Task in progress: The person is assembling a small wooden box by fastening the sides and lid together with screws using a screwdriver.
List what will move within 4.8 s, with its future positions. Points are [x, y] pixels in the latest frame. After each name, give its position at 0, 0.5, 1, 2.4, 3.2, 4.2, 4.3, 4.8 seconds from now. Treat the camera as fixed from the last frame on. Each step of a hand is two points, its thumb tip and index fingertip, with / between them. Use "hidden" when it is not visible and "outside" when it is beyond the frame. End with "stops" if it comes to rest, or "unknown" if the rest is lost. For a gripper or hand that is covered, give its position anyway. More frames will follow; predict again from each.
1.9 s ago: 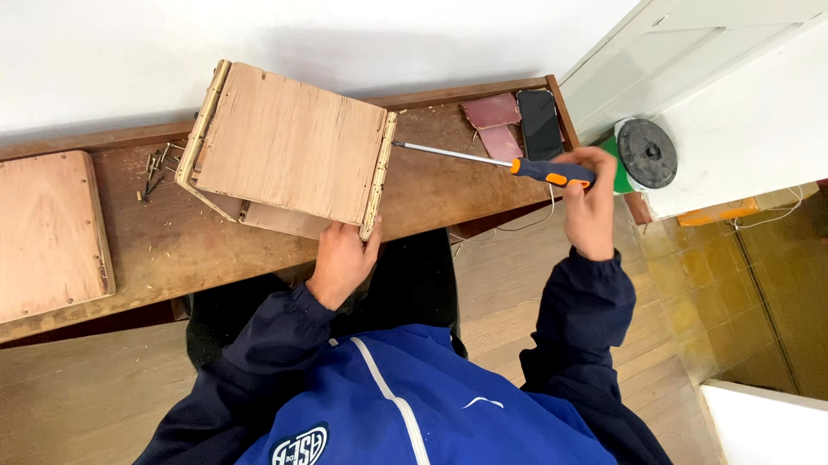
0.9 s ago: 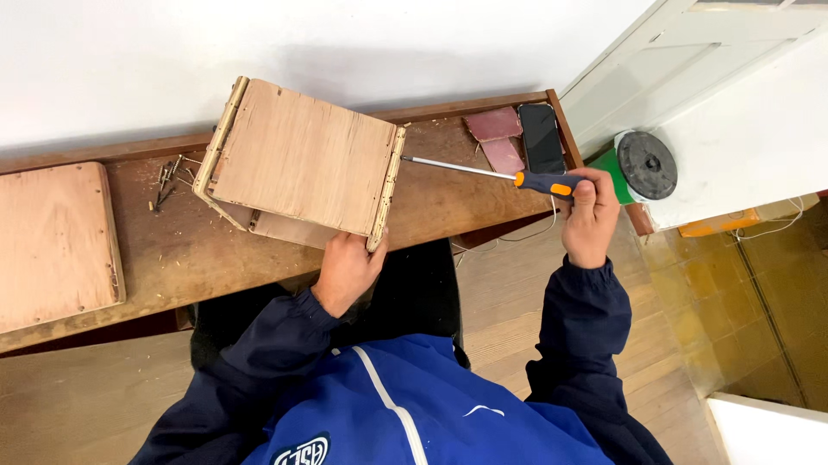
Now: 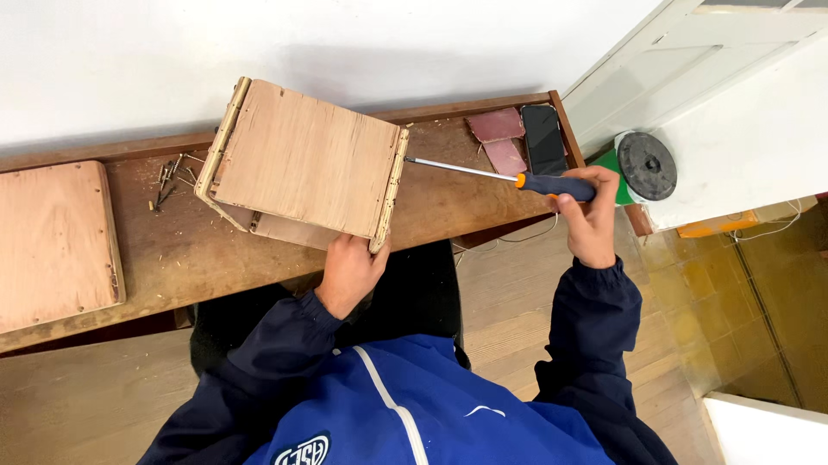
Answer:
orange and dark blue screwdriver: [521, 181] [520, 181] [522, 196] [492, 242] [464, 266] [540, 209] [534, 202] [526, 189]
small brass screw: hidden hidden hidden hidden [315, 247] [433, 144] [422, 141] [416, 142]
left hand: [386, 237]/[375, 230] [384, 239]/[374, 227] [286, 259]/[288, 262] [156, 196]/[142, 198] [321, 249]/[316, 239] [440, 152]/[452, 145] [431, 150]/[443, 141] [418, 149]/[435, 142]
right hand: [566, 192]/[584, 173] [582, 176]/[563, 187] [562, 208]/[562, 203] [533, 249]/[529, 247] [511, 274]/[518, 261] [579, 226]/[592, 223] [571, 218]/[587, 215] [565, 201]/[578, 196]

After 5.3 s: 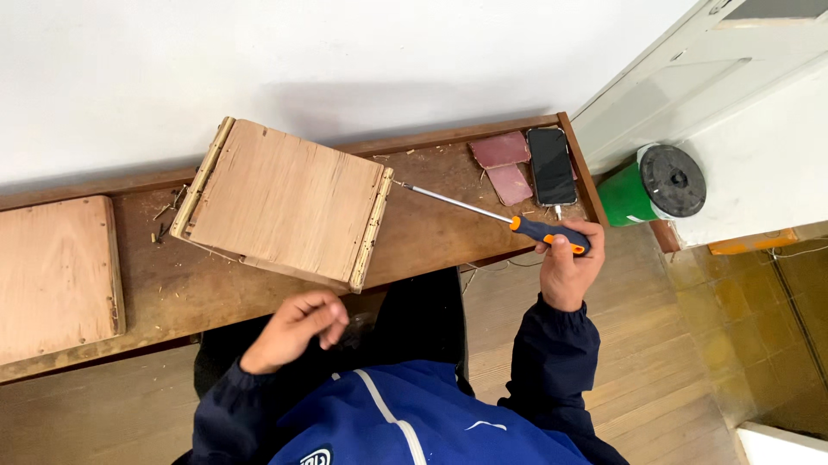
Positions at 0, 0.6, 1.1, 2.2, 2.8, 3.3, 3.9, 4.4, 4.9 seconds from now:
open plywood box frame: [283, 205] [285, 206] [284, 205] [287, 217] [332, 231] [338, 249] [348, 232] [342, 218] [332, 222]
orange and dark blue screwdriver: [514, 223] [498, 216] [503, 210] [462, 210] [432, 241] stops
left hand: [338, 307]/[348, 324] [352, 214]/[354, 193] [362, 217]/[365, 199] [244, 290]/[240, 290] [283, 275]/[243, 236] [286, 278]/[237, 243] [251, 238]/[228, 202] [241, 233]/[235, 201] [141, 341]/[57, 314]
right hand: [560, 235]/[569, 228] [542, 240]/[562, 224] [563, 227]/[573, 214] [488, 232]/[495, 224] [357, 291]/[392, 236] [392, 271]/[405, 203] [364, 159]/[375, 148] [391, 139]/[385, 130] [415, 261]/[416, 223]

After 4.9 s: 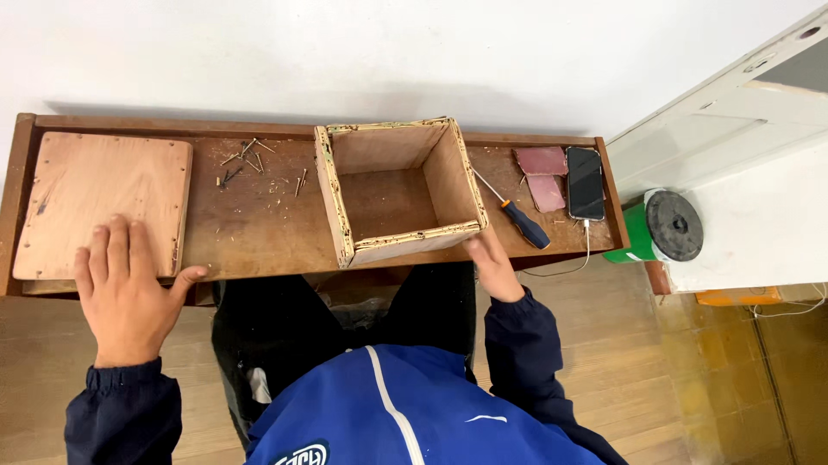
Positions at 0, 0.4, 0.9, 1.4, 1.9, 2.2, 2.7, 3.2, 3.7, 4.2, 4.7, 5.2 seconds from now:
open plywood box frame: [399, 190] [399, 190] [399, 190] [417, 205] [409, 201] stops
square plywood lid with holes: [103, 205] [130, 243] [326, 192] [411, 178] [410, 172] stops
small metal screw: hidden hidden hidden hidden hidden hidden hidden hidden hidden [303, 189] [303, 183] [352, 212]
left hand: [207, 267]/[136, 225] [169, 296]/[184, 278] [324, 316]/[347, 293] [403, 261]/[393, 199] [399, 249]/[335, 173] [399, 246]/[328, 182] [397, 247]/[327, 189] [398, 243]/[328, 189] [397, 242]/[326, 189] [298, 224]/[292, 195] [299, 190]/[296, 184] [352, 215]/[358, 205]
right hand: [469, 239]/[470, 207] [479, 261]/[473, 235] [509, 251]/[530, 185] [487, 224]/[509, 185] [482, 229]/[502, 202] [479, 226]/[502, 193] [480, 223]/[497, 188] [483, 220]/[493, 193] [483, 218]/[492, 189] [476, 240]/[489, 214] [467, 252]/[474, 235] [463, 252]/[468, 236]

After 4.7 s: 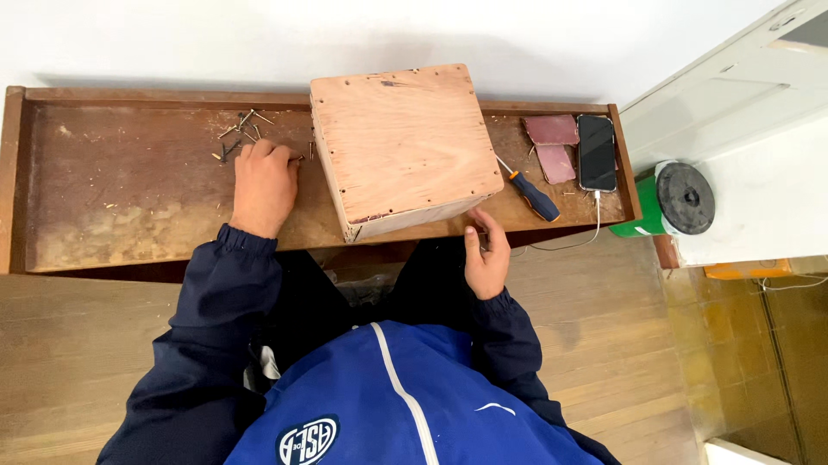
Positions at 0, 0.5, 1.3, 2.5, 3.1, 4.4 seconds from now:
orange and dark blue screwdriver: [514, 176] [514, 176] [514, 176] [534, 166] [621, 158] [442, 135]
small metal screw: [300, 159] [349, 185] hidden [392, 211] stops
left hand: [296, 166]/[293, 160] [349, 189]/[354, 178] [400, 207]/[402, 205] [404, 208]/[399, 195] [403, 209]/[398, 200] [393, 209]/[397, 202]
right hand: [470, 227]/[477, 209] [466, 226]/[471, 210] [467, 227]/[470, 212] [552, 189]/[581, 174] [776, 148]/[800, 91] [469, 75]/outside

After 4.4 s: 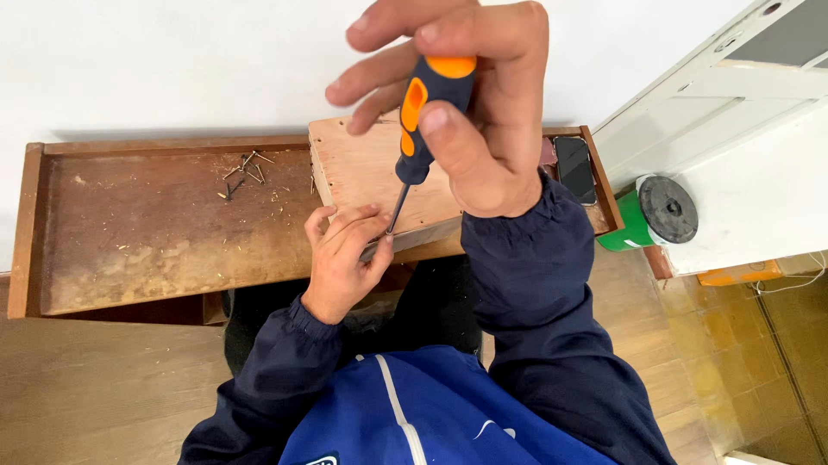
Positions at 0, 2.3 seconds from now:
orange and dark blue screwdriver: [417, 155] [408, 192]
right hand: [432, 109]/[429, 51] [456, 157]/[405, 78]

